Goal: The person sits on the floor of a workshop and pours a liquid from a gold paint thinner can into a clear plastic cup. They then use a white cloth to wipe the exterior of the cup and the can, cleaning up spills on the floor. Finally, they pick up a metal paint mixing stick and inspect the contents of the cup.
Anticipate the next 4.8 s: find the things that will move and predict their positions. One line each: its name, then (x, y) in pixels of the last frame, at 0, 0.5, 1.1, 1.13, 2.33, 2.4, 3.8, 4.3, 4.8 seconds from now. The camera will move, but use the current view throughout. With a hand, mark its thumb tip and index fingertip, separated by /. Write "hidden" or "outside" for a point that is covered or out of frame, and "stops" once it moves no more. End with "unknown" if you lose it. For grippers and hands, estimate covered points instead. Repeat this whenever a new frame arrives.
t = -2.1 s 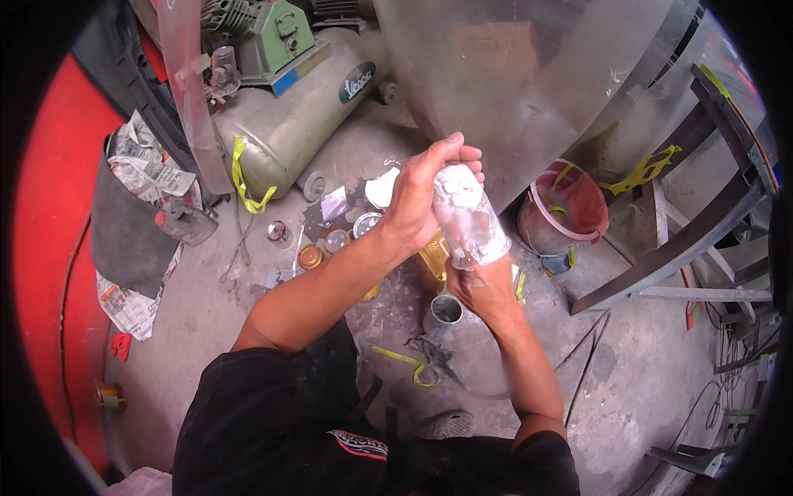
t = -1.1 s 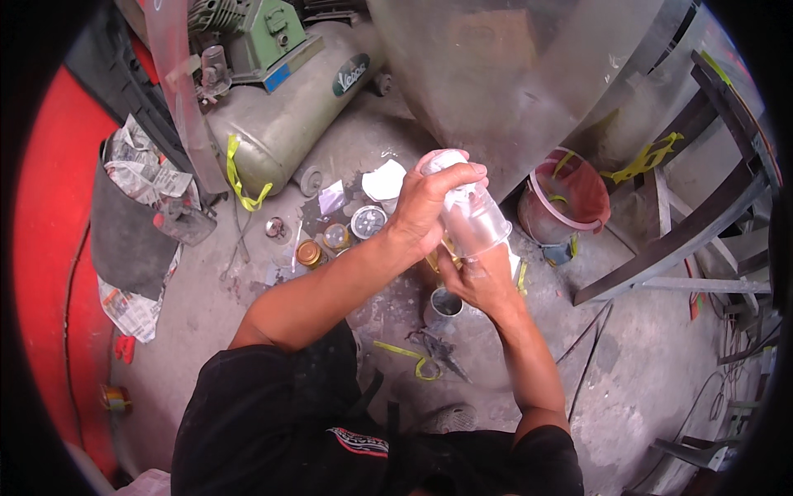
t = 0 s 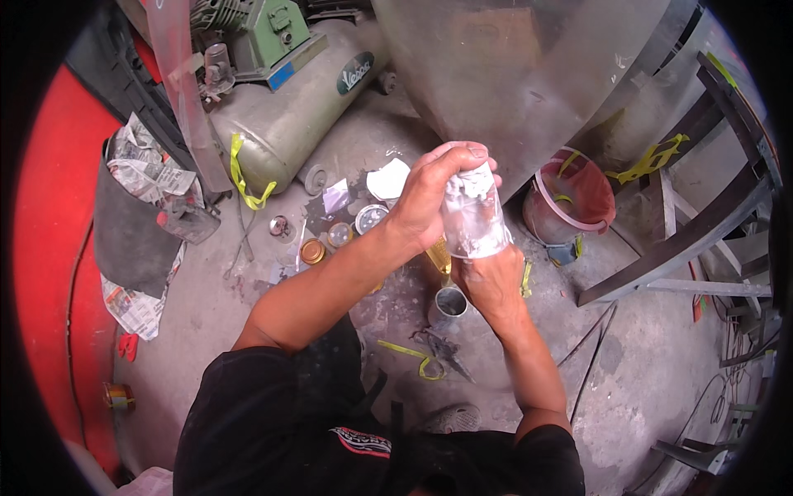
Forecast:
clear plastic cup: (472, 208) (469, 203) (443, 173) (443, 173) (468, 180) (470, 182) (450, 161) (432, 146) (459, 175)
white cloth: (471, 192) (468, 203) (457, 195) (459, 194) (482, 228) (482, 229) (479, 220) (537, 208) (479, 210)
left hand: (474, 152)/(483, 149) (448, 126)/(476, 144) (440, 126)/(455, 149) (442, 127)/(456, 149) (490, 163)/(481, 148) (490, 168)/(484, 152) (458, 135)/(469, 142) (405, 105)/(440, 124) (440, 141)/(459, 155)
right hand: (460, 245)/(455, 218) (434, 251)/(447, 207) (452, 248)/(471, 198) (453, 247)/(474, 197) (471, 255)/(446, 234) (504, 226)/(464, 214) (498, 236)/(469, 214) (544, 218)/(540, 195) (479, 216)/(502, 221)

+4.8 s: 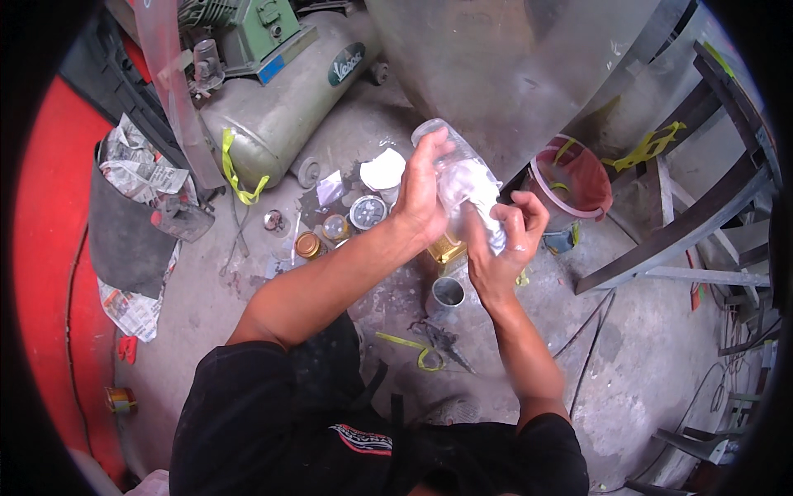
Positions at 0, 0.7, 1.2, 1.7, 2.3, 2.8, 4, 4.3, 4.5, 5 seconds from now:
clear plastic cup: (454, 164) (456, 170) (461, 164) (475, 175) (466, 179) (497, 159) (468, 177) (470, 184) (469, 174) (442, 159)
white cloth: (475, 198) (457, 199) (468, 225) (470, 183) (446, 226) (494, 207) (455, 216) (465, 176) (464, 178) (452, 172)
left hand: (433, 129)/(453, 144) (483, 162)/(469, 158) (488, 157)/(477, 149) (475, 138)/(477, 153) (495, 163)/(470, 139) (434, 109)/(444, 133) (471, 130)/(477, 137) (454, 130)/(476, 148) (474, 133)/(478, 145) (422, 118)/(445, 130)
right hand: (474, 204)/(498, 209) (457, 218)/(460, 187) (481, 208)/(465, 185) (471, 206)/(472, 176) (452, 223)/(453, 193) (503, 196)/(497, 171) (456, 217)/(455, 190) (457, 213)/(458, 172) (454, 207)/(472, 171) (467, 224)/(462, 194)

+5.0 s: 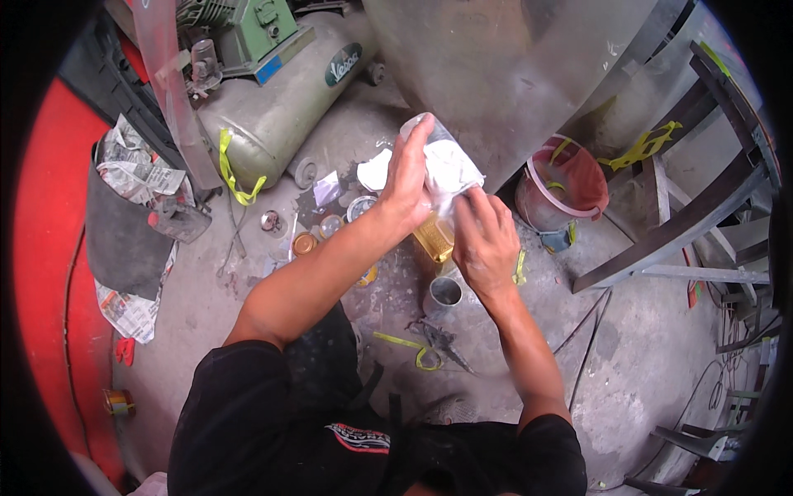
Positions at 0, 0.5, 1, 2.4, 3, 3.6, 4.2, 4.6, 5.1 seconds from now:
clear plastic cup: (440, 159) (479, 186) (461, 197) (436, 119) (512, 216) (561, 216) (559, 211) (554, 189) (531, 256)
white cloth: (450, 171) (472, 156) (466, 177) (453, 213) (471, 230) stops
left hand: (420, 118)/(443, 130) (493, 164)/(480, 150) (483, 161)/(485, 153) (406, 109)/(438, 126) (481, 154)/(501, 193) (495, 178)/(506, 196) (487, 160)/(497, 175) (522, 234)/(506, 151) (501, 265)/(519, 198)
right hand: (464, 223)/(460, 193) (463, 222)/(463, 173) (459, 226)/(449, 188) (458, 255)/(460, 216) (480, 231)/(501, 185) (503, 224)/(527, 182) (501, 215)/(538, 176) (492, 221)/(541, 173) (509, 265)/(525, 200)

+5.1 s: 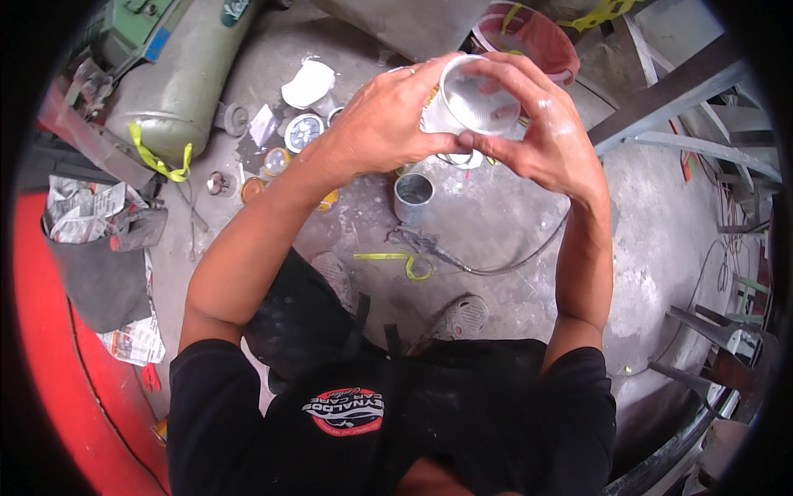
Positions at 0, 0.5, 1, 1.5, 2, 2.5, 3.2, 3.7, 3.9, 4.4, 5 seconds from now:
clear plastic cup: (476, 98) (497, 176) (490, 178) stops
left hand: (464, 145)/(466, 59) (434, 130)/(436, 72) (434, 129)/(437, 74) (411, 59)/(406, 53) (425, 65)/(426, 37) (495, 161)/(511, 96) (453, 133)/(462, 113) (487, 131)/(475, 104) (489, 118)/(475, 83) (475, 135)/(479, 111) (404, 126)/(392, 85)
right hand: (474, 143)/(473, 58) (489, 192)/(512, 159) (484, 196)/(508, 152) (610, 76)/(601, 84) (592, 72)/(474, 48) (586, 84)/(441, 49) (504, 98)/(395, 88) (469, 93)/(502, 71) (448, 107)/(473, 88) (456, 107)/(470, 97) (521, 79)/(520, 80)

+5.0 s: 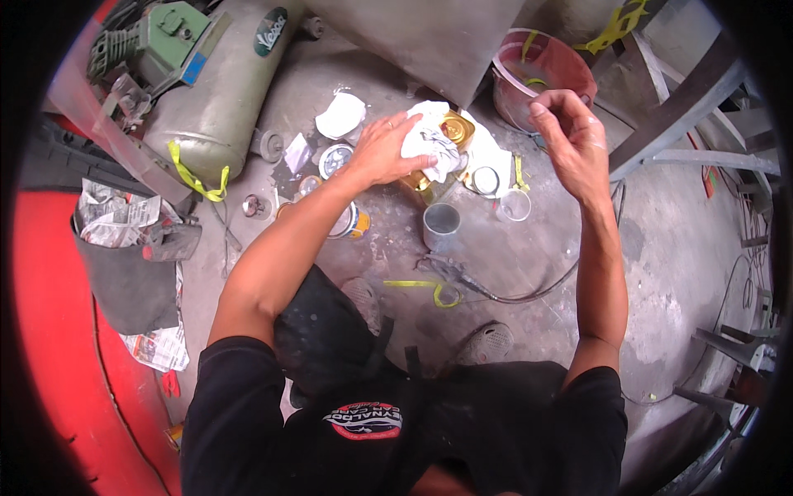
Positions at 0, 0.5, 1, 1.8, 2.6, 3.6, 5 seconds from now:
white cloth: (430, 139) (358, 67) (324, 148) (339, 160) stops
spray gun with metal cup: (440, 243) (440, 243) (440, 243) (440, 243) (440, 243) (486, 281) (485, 274)
metal mixing stick: (363, 192) (363, 192) (363, 192) (363, 192) (357, 188) (346, 183) hidden
left hand: (430, 158)/(417, 117) (355, 73)/(332, 59) (320, 145)/(312, 148) (355, 141)/(347, 129) (349, 244)/(333, 223) (353, 235)/(335, 208) outside
right hand: (534, 109)/(534, 110) (538, 131)/(543, 131) (509, 147)/(517, 135) (557, 135)/(563, 121) (466, 282)/(473, 258) (491, 312)/(490, 299) (549, 307)/(564, 258)

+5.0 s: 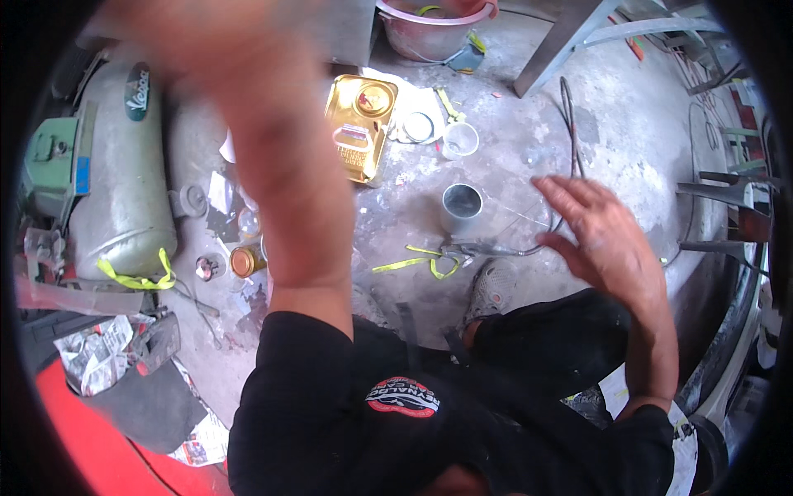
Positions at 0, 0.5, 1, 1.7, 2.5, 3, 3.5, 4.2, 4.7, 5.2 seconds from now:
clear plastic cup: (460, 140) (460, 140) (423, 117) (490, 71) (537, 58) (519, 43) (449, 33) (521, 61) (514, 68) (554, 96)
right hand: (547, 236)/(542, 180) (540, 239)/(539, 183) (550, 230)/(546, 178) (560, 165)/(570, 121) (534, 82)/(595, 37) (530, 100)/(561, 71) (505, 149)/(515, 97) (496, 193)/(501, 138) (557, 72)/(555, 83) (554, 95)/(564, 65)

